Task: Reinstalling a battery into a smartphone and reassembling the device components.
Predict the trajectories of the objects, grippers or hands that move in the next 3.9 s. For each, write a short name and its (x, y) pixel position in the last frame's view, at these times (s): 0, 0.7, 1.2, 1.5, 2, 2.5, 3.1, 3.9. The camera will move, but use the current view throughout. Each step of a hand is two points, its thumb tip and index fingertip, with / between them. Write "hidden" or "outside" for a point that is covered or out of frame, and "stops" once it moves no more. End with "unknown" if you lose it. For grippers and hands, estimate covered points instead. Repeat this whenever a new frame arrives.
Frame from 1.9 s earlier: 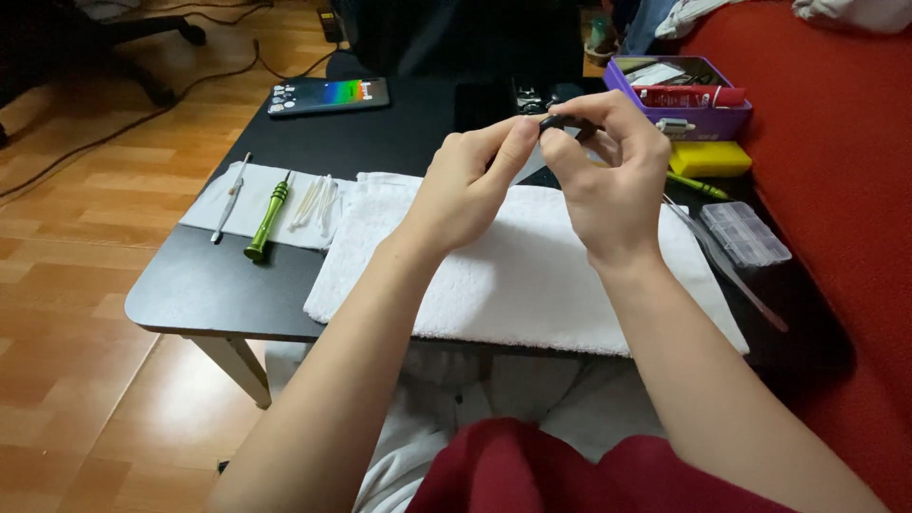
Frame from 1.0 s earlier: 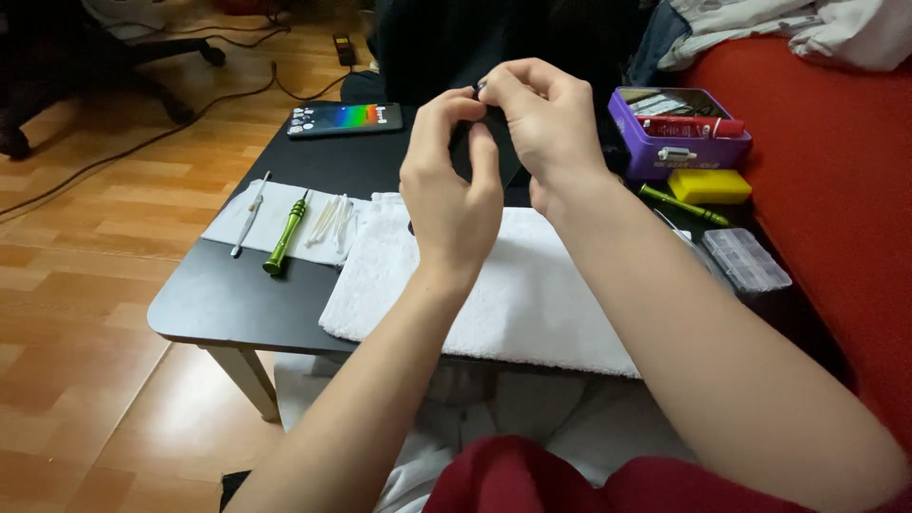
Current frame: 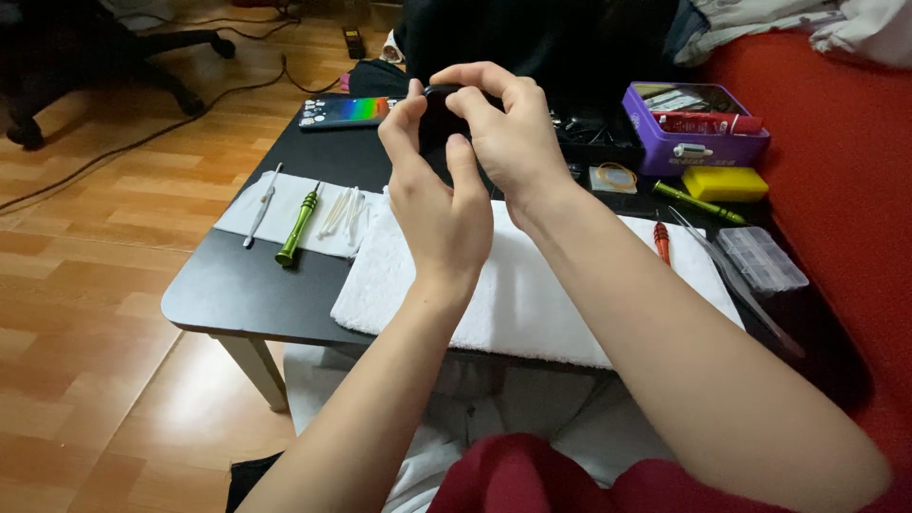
left hand: (452, 143)/(424, 102) (406, 100)/(413, 95) (416, 101)/(414, 95) (417, 89)/(430, 93) (429, 107)/(422, 95) (432, 106)/(417, 94) (420, 83)/(419, 96) (435, 79)/(437, 95)
right hand: (457, 100)/(428, 89) (458, 122)/(431, 77) (451, 132)/(431, 80) (454, 142)/(425, 84) (452, 137)/(427, 79) (449, 144)/(429, 82) (454, 125)/(433, 80) (468, 118)/(449, 85)

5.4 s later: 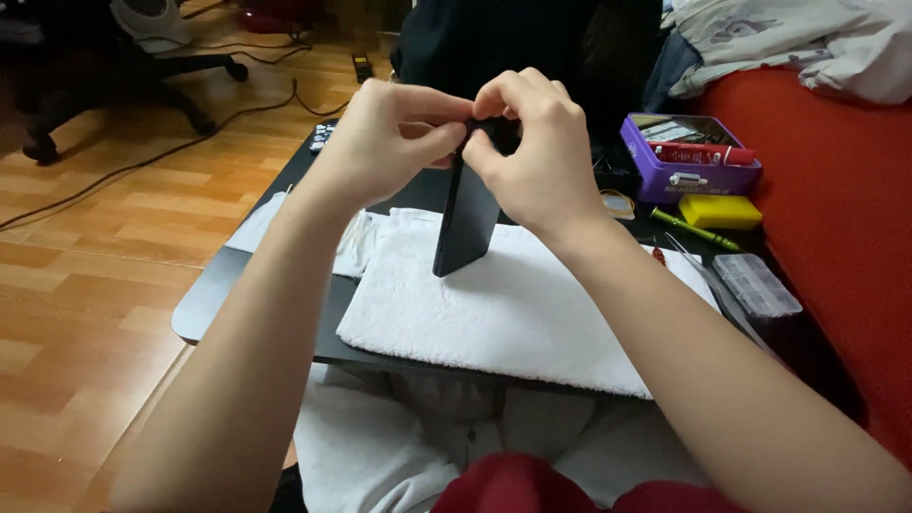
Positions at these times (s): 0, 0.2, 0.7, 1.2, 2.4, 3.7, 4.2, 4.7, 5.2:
black smartphone: (470, 200) (472, 202) (473, 211) (472, 212) (473, 217) (476, 218) (539, 212) (547, 226) (544, 218)
left hand: (461, 129)/(489, 116) (459, 134)/(489, 120) (470, 137)/(513, 62) (465, 142)/(503, 88) (482, 170)/(500, 117) (487, 170)/(482, 138) (506, 196)/(509, 199) (495, 204)/(499, 202) (481, 191)/(477, 203)
right hand: (473, 131)/(474, 121) (470, 133)/(477, 121) (472, 144)/(459, 131) (474, 152)/(453, 139) (478, 150)/(455, 153) (496, 143)/(463, 153) (606, 174)/(591, 162) (638, 202)/(638, 205) (612, 193)/(615, 200)

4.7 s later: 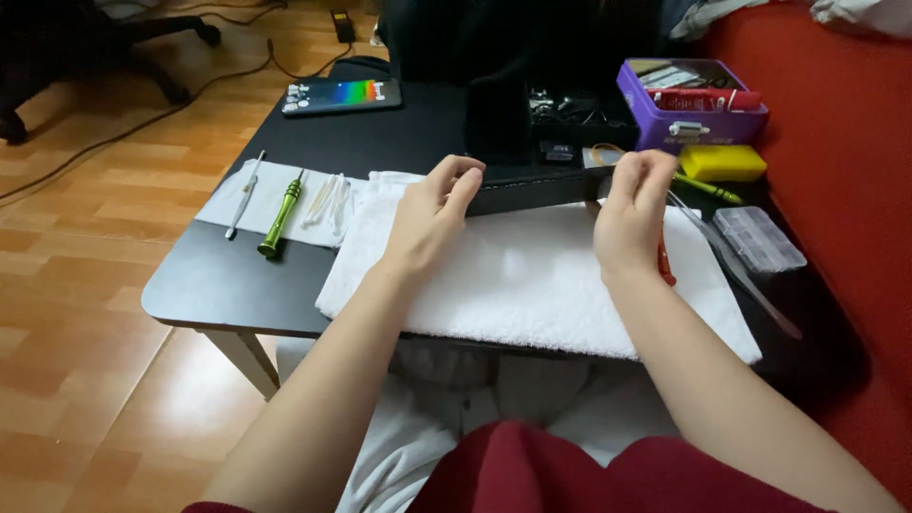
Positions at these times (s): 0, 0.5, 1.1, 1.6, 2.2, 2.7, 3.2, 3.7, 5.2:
black smartphone: (537, 191) (534, 183) (542, 184) (541, 183) (545, 177) (553, 166) (561, 157) (564, 153) (557, 173)
left hand: (479, 168)/(485, 166) (465, 154)/(462, 168) (475, 160)/(477, 184) (426, 166)/(443, 168) (432, 159)/(461, 171) (442, 152)/(468, 163) (451, 158)/(477, 175) (482, 162)/(496, 148) (495, 151)/(503, 117)
right hand: (634, 161)/(634, 165) (606, 152)/(610, 161) (602, 157)/(610, 162) (598, 148)/(612, 162) (613, 147)/(615, 159) (632, 145)/(623, 159) (653, 139)/(635, 151) (670, 136)/(632, 151) (626, 192)/(600, 191)

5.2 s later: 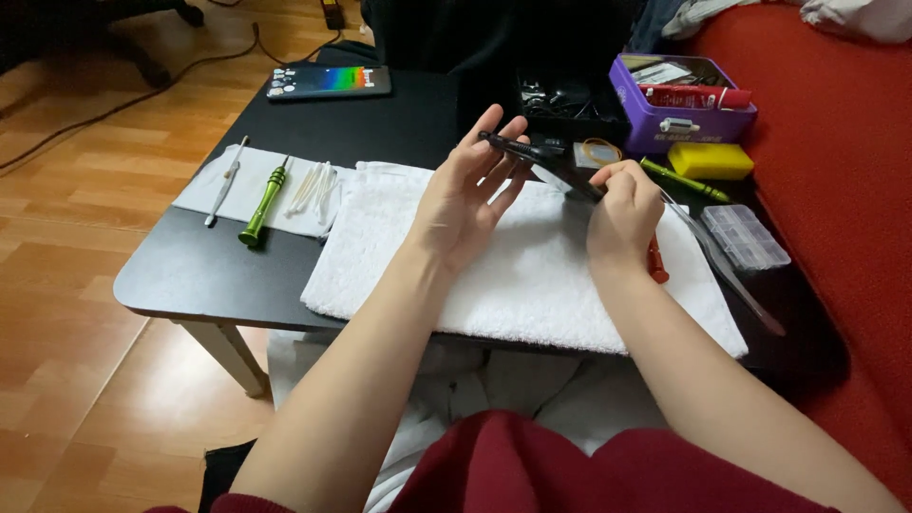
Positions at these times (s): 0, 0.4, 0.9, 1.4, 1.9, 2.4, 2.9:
black smartphone: (549, 167) (547, 171) (548, 172) (538, 189) (530, 185) (523, 191) (526, 196)
left hand: (486, 142)/(496, 109) (484, 144)/(489, 109) (484, 142)/(491, 110) (471, 153)/(488, 118) (483, 157)/(491, 115) (481, 156)/(478, 113) (471, 165)/(467, 126)
right hand: (617, 188)/(591, 187) (607, 195)/(585, 193) (608, 197)/(586, 194) (600, 201)/(575, 198) (543, 184)/(525, 151) (498, 214)/(504, 147) (504, 198)/(493, 163)

